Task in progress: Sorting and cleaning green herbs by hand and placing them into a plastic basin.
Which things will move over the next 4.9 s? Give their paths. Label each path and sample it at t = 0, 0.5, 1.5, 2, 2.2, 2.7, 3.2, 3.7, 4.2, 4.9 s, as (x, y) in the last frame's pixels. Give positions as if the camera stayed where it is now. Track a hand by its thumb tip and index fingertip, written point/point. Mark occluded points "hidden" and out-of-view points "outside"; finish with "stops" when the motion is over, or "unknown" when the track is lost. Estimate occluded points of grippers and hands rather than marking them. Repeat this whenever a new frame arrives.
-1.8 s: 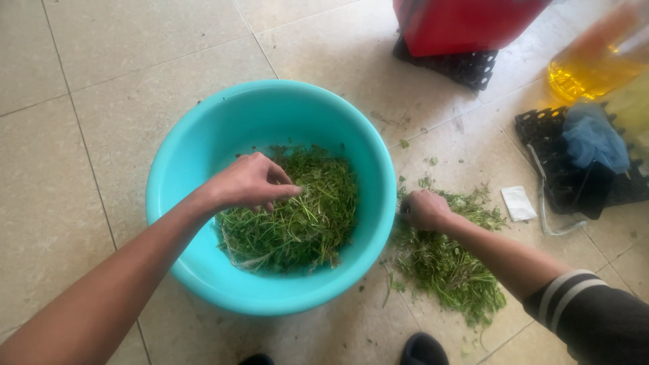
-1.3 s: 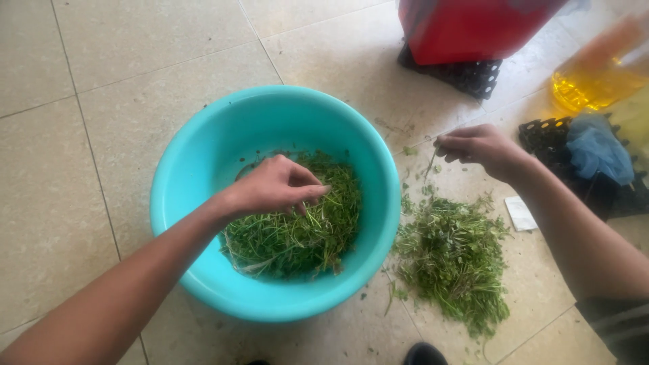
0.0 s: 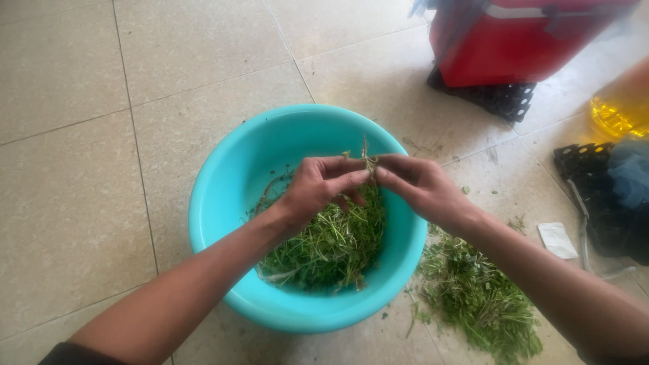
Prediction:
thin herb sprig: (368, 164) (363, 178) (369, 196) (366, 185) (364, 188) (362, 186) (351, 169) (358, 167) (333, 164) hidden
left hand: (369, 173)/(373, 162) (358, 187)/(363, 177) (359, 203)/(372, 200) (354, 197)/(363, 191) (352, 199)/(361, 192) (361, 198)/(361, 190) (357, 181)/(358, 180) (360, 173)/(362, 177) (339, 176)/(330, 189) (314, 191)/(306, 195)
right hand: (375, 169)/(366, 163) (400, 151)/(394, 148) (382, 193)/(386, 202) (378, 176)/(374, 195) (380, 180)/(379, 190) (365, 194)/(362, 188) (376, 170)/(370, 177) (365, 183)/(364, 185) (391, 173)/(389, 174) (336, 245)/(345, 242)

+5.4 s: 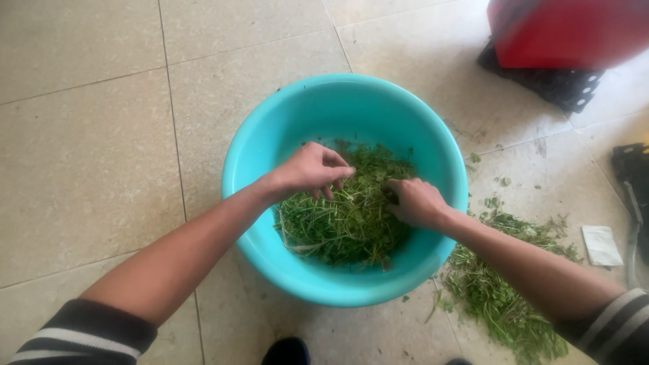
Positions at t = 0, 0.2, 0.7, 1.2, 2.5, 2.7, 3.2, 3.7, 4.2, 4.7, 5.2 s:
small bunch of herb stems: hidden hidden hidden hidden (365, 227) (371, 186) (364, 156) (365, 171) (348, 148) (375, 156) (382, 162)
left hand: (350, 172)/(346, 170) (344, 176)/(343, 173) (371, 174)/(369, 164) (375, 167)/(377, 158) (325, 195)/(329, 190) (327, 206)/(332, 204) (338, 193)/(349, 166) (336, 192)/(334, 200) (322, 135)/(333, 157) (361, 146)/(372, 138) (373, 177)/(379, 168)
right hand: (383, 209)/(384, 193) (382, 186)/(376, 175) (383, 186)/(371, 138) (373, 183)/(371, 148) (368, 250)/(375, 242) (371, 191)/(369, 193) (384, 157)/(377, 139) (364, 167)/(368, 165) (362, 136)/(361, 134) (387, 162)/(378, 172) (405, 150)/(396, 165)

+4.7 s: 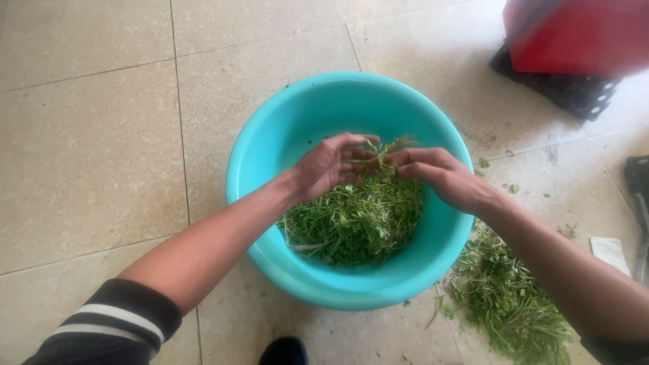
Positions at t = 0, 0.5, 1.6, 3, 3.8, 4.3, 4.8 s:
small bunch of herb stems: (383, 157) (390, 164) (352, 167) (346, 152) (346, 162) (378, 166) (364, 168)
left hand: (369, 147)/(381, 138) (380, 179)/(387, 169) (352, 160)/(350, 169) (372, 173)/(369, 175) (367, 187)/(359, 176) (398, 151)/(399, 149) (373, 180)/(372, 171)
right hand: (396, 165)/(385, 174) (415, 152)/(404, 168) (396, 165)/(393, 150) (417, 143)/(408, 150) (423, 160)/(423, 168) (378, 171)/(377, 167) (422, 140)/(413, 153)

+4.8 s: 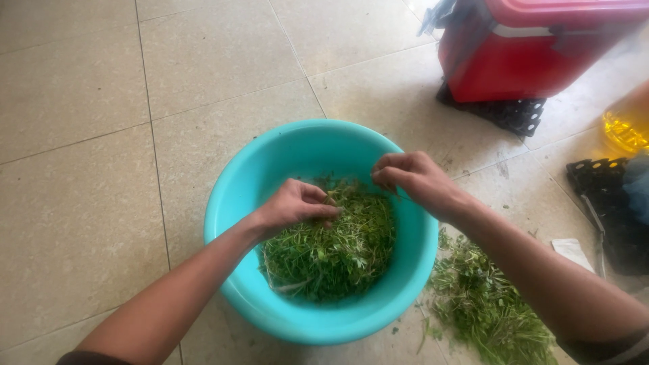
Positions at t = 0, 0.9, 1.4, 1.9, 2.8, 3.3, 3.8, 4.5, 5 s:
small bunch of herb stems: (330, 206) (330, 199) (353, 191) (349, 196) (333, 197) (355, 200) (330, 201) (349, 201) (334, 207)
left hand: (339, 215)/(338, 207) (342, 211)/(338, 203) (350, 208)/(352, 201) (349, 215)/(350, 205) (339, 205)/(328, 215) (363, 221)/(360, 219) (340, 214)/(338, 215) (352, 216)/(349, 213) (339, 218)/(337, 215)
right hand: (373, 176)/(368, 187) (368, 186)/(365, 193) (355, 199)/(357, 201) (361, 195)/(362, 200) (398, 175)/(395, 187) (372, 198)/(372, 207) (389, 171)/(385, 182) (357, 209)/(361, 211) (376, 196)/(375, 191)

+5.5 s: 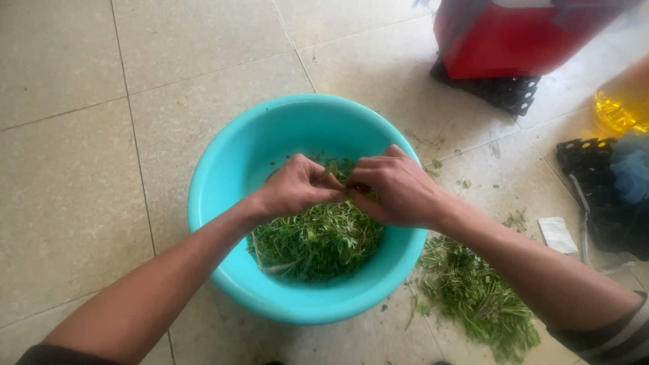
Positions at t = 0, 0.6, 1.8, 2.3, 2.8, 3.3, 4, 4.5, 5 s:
loose pile of green herbs: (477, 292) (477, 292) (477, 292) (477, 292) (477, 292) (477, 292) (480, 271) (467, 227) (467, 220)
small bunch of herb stems: (343, 187) (323, 172) (354, 171) (341, 157) (354, 156) hidden hidden hidden hidden
left hand: (347, 197)/(345, 195) (327, 125)/(337, 144) (336, 183)/(345, 168) (328, 175)/(335, 161) (315, 192)/(318, 185) (324, 191)/(320, 184) (340, 194)/(336, 192) (340, 195)/(336, 194) (342, 194)/(339, 197)
right hand: (349, 197)/(359, 196) (350, 168)/(345, 163) (359, 172)/(361, 184) (359, 178)/(355, 185) (368, 164)/(364, 178) (403, 163)/(403, 172) (506, 325)/(482, 265) (484, 217)/(483, 213) (495, 174)/(492, 177)

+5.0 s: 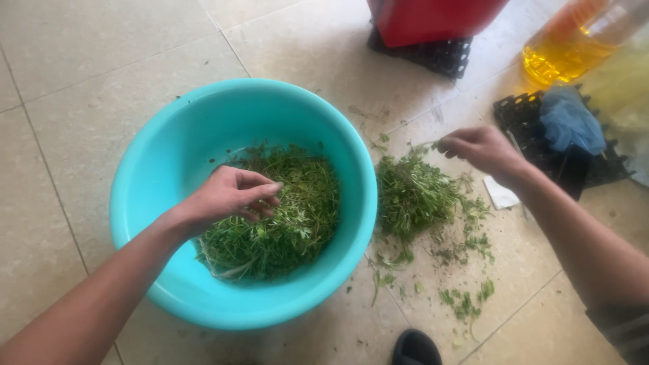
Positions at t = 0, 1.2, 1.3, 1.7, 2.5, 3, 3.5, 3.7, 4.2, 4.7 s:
leafy herb sprig: hidden (437, 159) (439, 156) (437, 144) (283, 146) (287, 152) (290, 158) (288, 163) (279, 179) (288, 166)
left hand: (279, 188)/(280, 191) (284, 193)/(290, 197) (284, 194)/(291, 201) (290, 196)/(296, 204) (296, 156)/(288, 151) (291, 168)/(288, 152) (291, 171)/(288, 158) (290, 181)/(285, 162) (271, 193)/(274, 171) (284, 185)/(287, 155)
right hand: (435, 143)/(433, 146) (439, 163)/(437, 161) (445, 161)/(442, 159) (446, 145)/(440, 143) (288, 174)/(291, 143) (295, 137)/(297, 127) (287, 162)/(283, 155) (292, 166)/(289, 167) (323, 144)/(319, 160) (285, 171)/(281, 167)

